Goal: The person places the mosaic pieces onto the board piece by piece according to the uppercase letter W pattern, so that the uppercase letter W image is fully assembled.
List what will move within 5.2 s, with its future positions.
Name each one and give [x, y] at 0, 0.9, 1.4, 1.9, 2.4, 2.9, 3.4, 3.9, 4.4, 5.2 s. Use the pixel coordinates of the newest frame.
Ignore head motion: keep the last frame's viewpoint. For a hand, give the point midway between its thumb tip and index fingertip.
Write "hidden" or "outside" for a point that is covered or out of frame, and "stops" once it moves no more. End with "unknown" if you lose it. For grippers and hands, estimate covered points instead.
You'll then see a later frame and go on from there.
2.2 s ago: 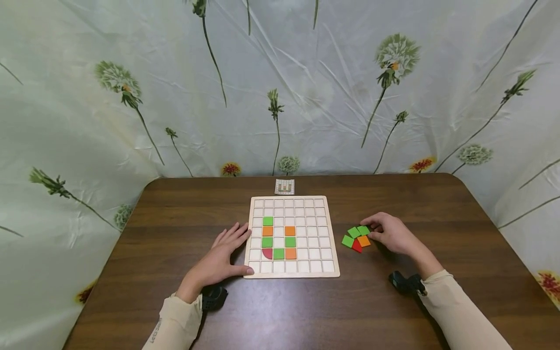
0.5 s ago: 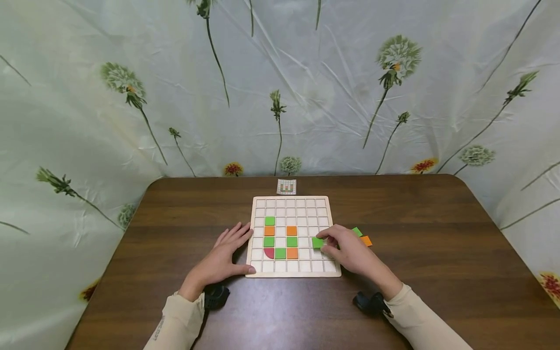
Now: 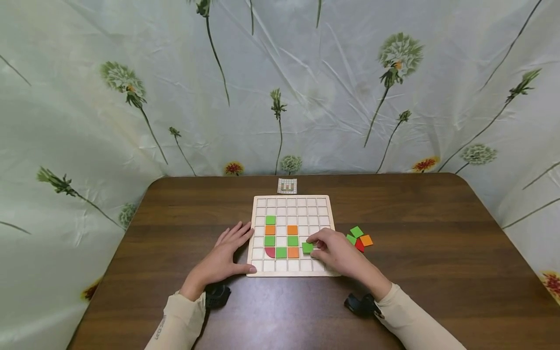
right hand: [307, 250] [305, 255] [313, 251] [344, 244] [355, 243] [358, 250] [356, 256] [353, 258] stops

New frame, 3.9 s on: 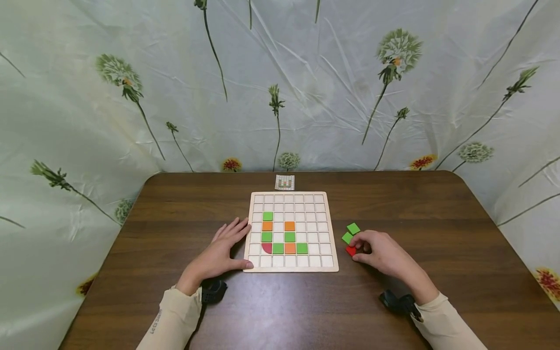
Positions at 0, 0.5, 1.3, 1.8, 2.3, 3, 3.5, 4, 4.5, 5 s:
red quarter-circle tile: [352, 251] [351, 250] [350, 250] [344, 247] [326, 247] [315, 248] stops
right hand: [350, 254] [347, 252] [347, 255] [338, 251] [322, 252] [311, 253] [311, 253] [314, 250] [330, 244] [353, 239]

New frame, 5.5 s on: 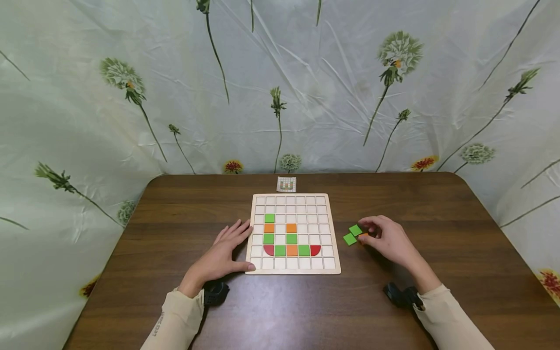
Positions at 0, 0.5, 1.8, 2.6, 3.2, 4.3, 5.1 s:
green square tile: [355, 230] [355, 230] [350, 225] [320, 232] [315, 238] stops
right hand: [358, 232] [354, 229] [348, 226] [317, 234] [313, 239] [316, 239] [348, 231]

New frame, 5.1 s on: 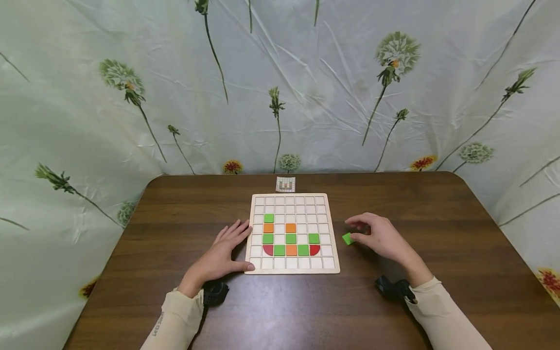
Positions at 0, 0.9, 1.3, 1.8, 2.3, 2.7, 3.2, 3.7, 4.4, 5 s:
orange square tile: hidden [365, 238] [364, 237] [365, 236] [364, 234] [357, 229] [339, 226] [326, 225] [314, 228] [313, 228]
right hand: [347, 231] [362, 238] [361, 239] [364, 237] [363, 236] [357, 231] [339, 228] [325, 228] [313, 229] [311, 228]

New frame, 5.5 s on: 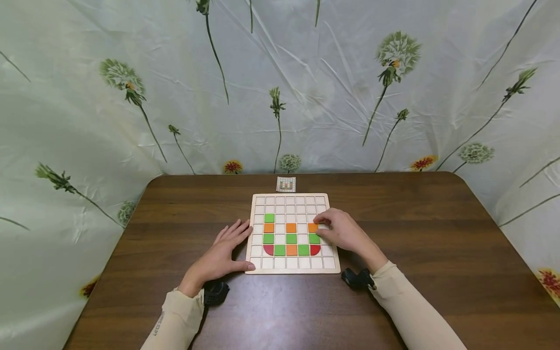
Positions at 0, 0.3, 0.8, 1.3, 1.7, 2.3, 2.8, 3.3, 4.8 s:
green square tile: [349, 239] [349, 239] [349, 239] [348, 238] [349, 238] [351, 236] [348, 229] [335, 220] [313, 217]
right hand: [314, 228] [329, 226] [348, 228] [348, 237] [346, 240] [351, 239] [348, 231] [335, 221] [312, 217]

